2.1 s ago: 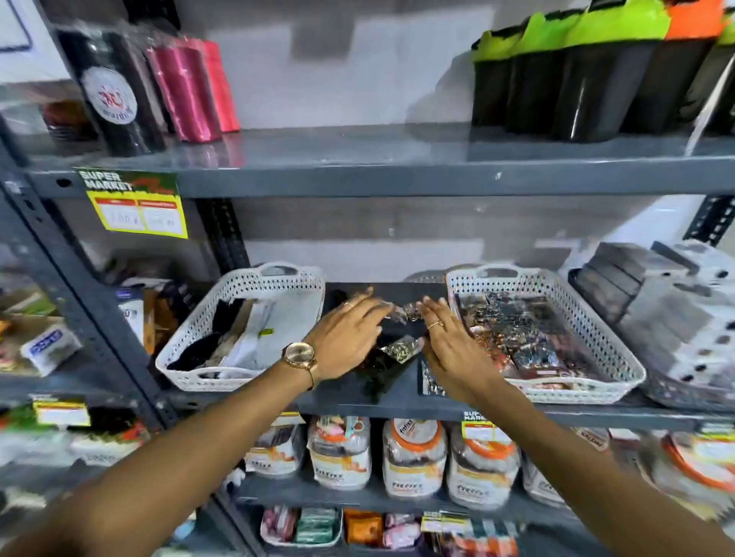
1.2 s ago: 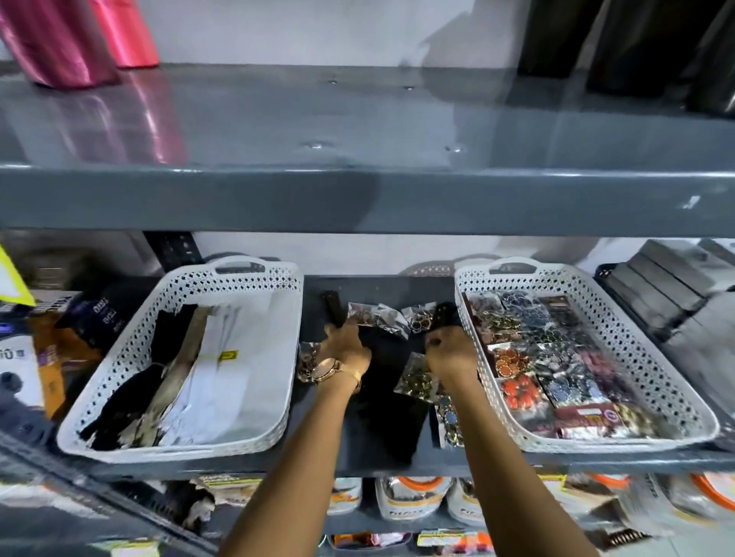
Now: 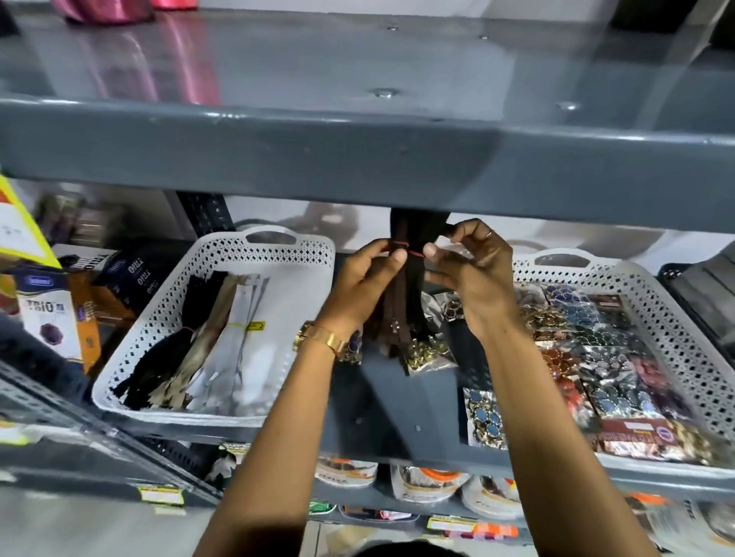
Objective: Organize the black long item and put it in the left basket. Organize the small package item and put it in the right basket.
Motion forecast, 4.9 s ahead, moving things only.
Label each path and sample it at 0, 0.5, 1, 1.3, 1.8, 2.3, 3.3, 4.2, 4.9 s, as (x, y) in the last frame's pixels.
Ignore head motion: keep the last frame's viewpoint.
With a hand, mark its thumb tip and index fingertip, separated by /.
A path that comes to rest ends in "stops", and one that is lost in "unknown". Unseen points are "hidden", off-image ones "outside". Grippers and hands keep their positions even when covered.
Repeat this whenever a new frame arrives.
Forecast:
brown zipper bundle: (396, 293) (315, 286) (344, 302) (366, 309) (377, 329) (372, 333) (346, 330) (349, 331) (344, 349)
black zipper bundle: (421, 276) (334, 274) (371, 295) (391, 308) (403, 328) (399, 327) (401, 347) (390, 356) (383, 353)
packet of dark blue and white buttons: (350, 345) (380, 344) (400, 344) (445, 371) (449, 352) (451, 351) (454, 348) hidden (449, 336)
packet of dark round buttons: (450, 307) (450, 307) (450, 307) (450, 307) (450, 307) (450, 307) (450, 307) (450, 307) (478, 304)
packet of gold buttons: (428, 355) (428, 355) (432, 363) hidden hidden hidden (487, 351) stops
left hand: (400, 258)/(406, 250) (330, 247)/(324, 238) (363, 273)/(360, 267) (383, 286)/(381, 278) (396, 298)/(391, 291) (395, 300)/(389, 297) (371, 358)/(362, 334) (404, 338)/(403, 320) (463, 352)/(442, 334)
right hand: (420, 250)/(445, 242) (338, 334)/(351, 295) (394, 349)/(405, 306) (449, 389)/(486, 347) (441, 359)/(486, 325) (434, 333)/(448, 319) (402, 353)/(403, 327) (429, 339)/(431, 328) (475, 324)/(475, 295)

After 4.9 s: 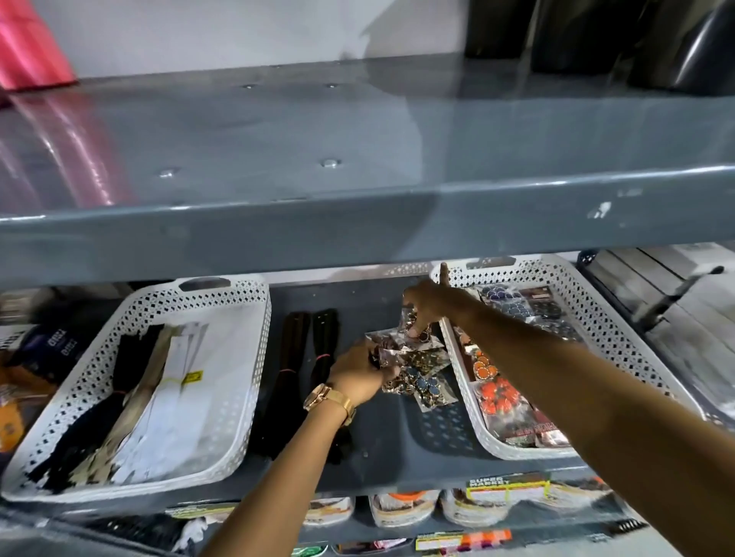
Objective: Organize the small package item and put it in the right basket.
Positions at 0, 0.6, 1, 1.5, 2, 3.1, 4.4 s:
packet of dark blue and white buttons: (388, 354) (392, 335) (514, 408) (506, 415) stops
packet of dark round buttons: (413, 318) (505, 315) (567, 397) (559, 403) stops
packet of light blue buttons: (432, 392) (432, 392) (432, 392) (432, 392) (425, 398) (492, 365) (488, 370)
packet of gold buttons: (425, 362) (425, 362) (425, 362) (425, 362) (425, 362) hidden (420, 336)
packet of pink buttons: (414, 339) (414, 339) (414, 339) (414, 339) (415, 339) (534, 353) (538, 356)
packet of copper buttons: (385, 339) (385, 339) (385, 339) (385, 339) (385, 339) (385, 339) (367, 315)
left hand: (401, 368)/(383, 353) (391, 332)/(380, 334) (518, 396)/(516, 377) (424, 366)/(407, 360) (431, 402)/(409, 392) (495, 358)/(493, 335) (374, 315)/(367, 319)
right hand: (413, 338)/(413, 309) (522, 307)/(518, 300) (568, 377)/(563, 366) (489, 336)/(478, 332) (420, 342)/(411, 328) (578, 376)/(543, 359) (416, 339)/(417, 328)

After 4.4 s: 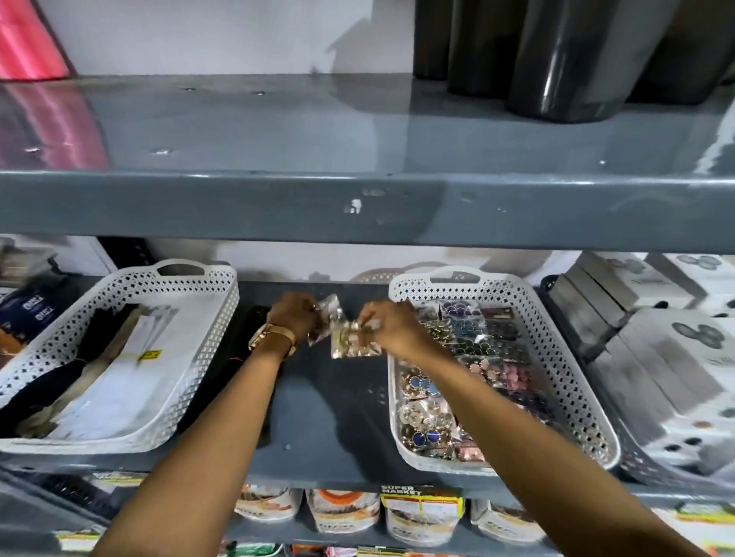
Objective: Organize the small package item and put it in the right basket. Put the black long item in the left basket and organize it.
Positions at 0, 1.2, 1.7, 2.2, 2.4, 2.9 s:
brown zipper bundle: (224, 368) (224, 368) (237, 361) (238, 351) (199, 312) (129, 368)
black zipper bundle: (255, 379) (255, 379) (252, 372) (261, 360) (243, 330) (148, 366)
packet of gold buttons: (355, 339) (459, 340) stops
packet of copper buttons: (325, 317) (440, 300) (415, 313) stops
left hand: (325, 316)/(319, 319) (366, 305)/(354, 291) (243, 357)/(244, 340) (243, 360)/(258, 347) (209, 318)/(228, 278) (153, 357)/(164, 359)
right hand: (350, 341)/(355, 331) (423, 295)/(430, 293) (259, 346)/(271, 339) (271, 354)/(290, 350) (248, 308)/(266, 313) (153, 353)/(171, 330)

